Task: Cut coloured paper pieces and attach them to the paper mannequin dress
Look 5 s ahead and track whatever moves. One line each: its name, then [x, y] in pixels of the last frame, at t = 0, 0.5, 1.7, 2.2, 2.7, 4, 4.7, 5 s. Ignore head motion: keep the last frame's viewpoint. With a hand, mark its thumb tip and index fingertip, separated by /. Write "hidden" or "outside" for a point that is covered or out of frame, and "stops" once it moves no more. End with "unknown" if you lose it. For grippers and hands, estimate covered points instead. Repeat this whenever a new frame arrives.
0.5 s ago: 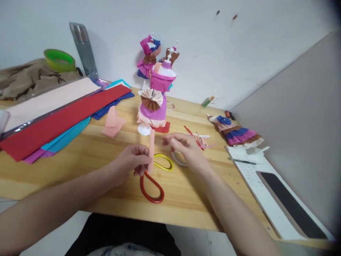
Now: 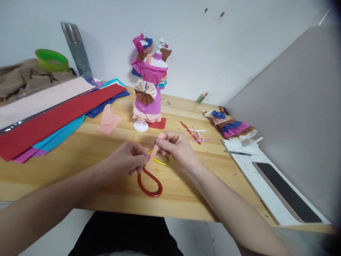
light pink paper strip: [155, 151] [148, 160] [142, 145] [144, 150] [144, 153] stops
scissors with red and yellow handles: [148, 167] [148, 167] [184, 145] [180, 149] [173, 152] [171, 152] [173, 149] [174, 148]
left hand: [149, 161]/[147, 169] [153, 155]/[149, 159] [144, 143]/[138, 150] [146, 149]/[143, 153] [146, 152]/[143, 157] [144, 148]/[141, 154] [145, 151]/[141, 156] [145, 152]/[142, 157]
right hand: [152, 139]/[158, 147] [148, 142]/[153, 149] [180, 159]/[169, 140] [174, 169]/[173, 155] [168, 173]/[168, 157] [165, 169]/[166, 158] [170, 165]/[170, 156] [170, 165]/[172, 156]

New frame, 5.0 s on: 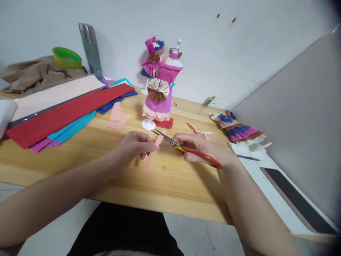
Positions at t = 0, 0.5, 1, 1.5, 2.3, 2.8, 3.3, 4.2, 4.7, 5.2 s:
light pink paper strip: [155, 149] [153, 153] [154, 150] [153, 140] [154, 153] [155, 141] [158, 145] [158, 147] [141, 128] [141, 130]
scissors with red and yellow handles: [182, 147] [182, 147] [182, 147] [165, 142] [167, 154] [188, 133] [185, 148] [184, 147] [173, 158] [166, 166]
left hand: [157, 147]/[154, 152] [158, 149]/[155, 153] [157, 145]/[153, 149] [156, 138]/[152, 143] [161, 143]/[157, 159] [161, 144]/[159, 152] [163, 148]/[158, 158] [164, 150]/[158, 161] [148, 125]/[145, 134] [147, 125]/[147, 131]
right hand: [185, 159]/[184, 153] [179, 158]/[183, 154] [183, 157]/[179, 154] [151, 153]/[160, 141] [163, 151]/[154, 150] [176, 145]/[178, 136] [177, 160]/[182, 157] [176, 158]/[186, 157] [169, 165]/[164, 152] [164, 158]/[158, 152]

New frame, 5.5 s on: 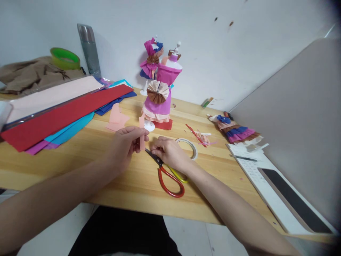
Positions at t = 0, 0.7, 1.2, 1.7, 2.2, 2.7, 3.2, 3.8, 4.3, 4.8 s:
light pink paper strip: [142, 133] [143, 136] [142, 135] [144, 137] [151, 144] [157, 140] [164, 135] [205, 36] [184, 42] [179, 50]
left hand: [148, 130]/[148, 136] [149, 132]/[149, 137] [149, 131]/[148, 136] [152, 134]/[150, 141] [158, 142]/[156, 149] [161, 146]/[158, 155] [160, 139]/[159, 138] [161, 38]/[159, 47] [163, 29]/[164, 34] [165, 38]/[164, 47]
right hand: [154, 151]/[153, 154] [159, 148]/[156, 151] [178, 133]/[176, 136] [203, 130]/[202, 132] [179, 126]/[175, 131] [155, 132]/[159, 138] [167, 121]/[169, 128] [224, 9]/[221, 26] [198, 19]/[197, 31] [189, 31]/[188, 44]

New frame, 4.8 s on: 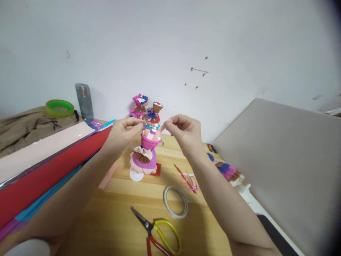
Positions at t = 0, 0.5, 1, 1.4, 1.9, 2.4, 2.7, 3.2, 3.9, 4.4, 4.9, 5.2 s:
scissors with red and yellow handles: [153, 230] [153, 230] [153, 230] [153, 230] [153, 230] [153, 230] [153, 230] [152, 231] [182, 197] [187, 156] [183, 153] [182, 151]
left hand: [147, 124]/[148, 124] [148, 125]/[148, 126] [158, 142]/[157, 123] [158, 128]/[157, 119] [172, 126]/[168, 124] [175, 128]/[161, 134] [168, 124]/[159, 132] stops
right hand: [165, 122]/[165, 128] [162, 124]/[165, 129] [161, 127]/[163, 126] [158, 130]/[163, 129] [157, 132]/[163, 131] [157, 132]/[165, 130] [167, 141]/[170, 139] [151, 235]/[145, 232] [178, 208]/[166, 194] [178, 164]/[173, 146] [175, 159]/[169, 144] [175, 156]/[168, 143]

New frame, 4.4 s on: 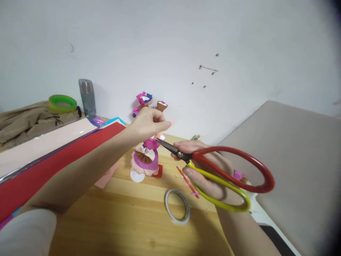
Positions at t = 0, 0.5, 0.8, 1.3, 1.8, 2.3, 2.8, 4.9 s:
light pink paper strip: [165, 129] [164, 128] [165, 127] [165, 128] [165, 128] [166, 128] [168, 129] [155, 135]
scissors with red and yellow handles: [193, 160] [189, 156] [188, 154] [188, 150] [190, 149] [199, 151] [205, 158] [215, 164]
left hand: [172, 123]/[164, 132] [172, 123]/[163, 132] [173, 123]/[163, 132] [171, 125]/[161, 132] [169, 125]/[161, 132] [167, 126]/[162, 132] [172, 127]/[169, 129] [162, 126]/[161, 130]
right hand: [184, 169]/[180, 149] [181, 163]/[175, 147] [181, 160]/[175, 146] [181, 156]/[175, 143] [183, 155]/[176, 143] [191, 157]/[186, 144] [198, 163]/[194, 149] [207, 168]/[204, 151]

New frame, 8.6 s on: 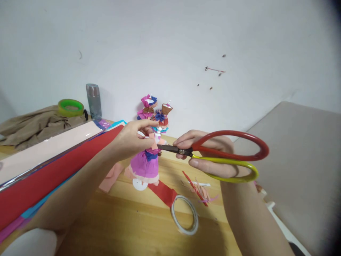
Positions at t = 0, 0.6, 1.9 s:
scissors with red and yellow handles: [193, 151] [193, 151] [197, 141]
right hand: [189, 162]/[180, 148] [190, 160]/[179, 148] [199, 157]/[184, 149]

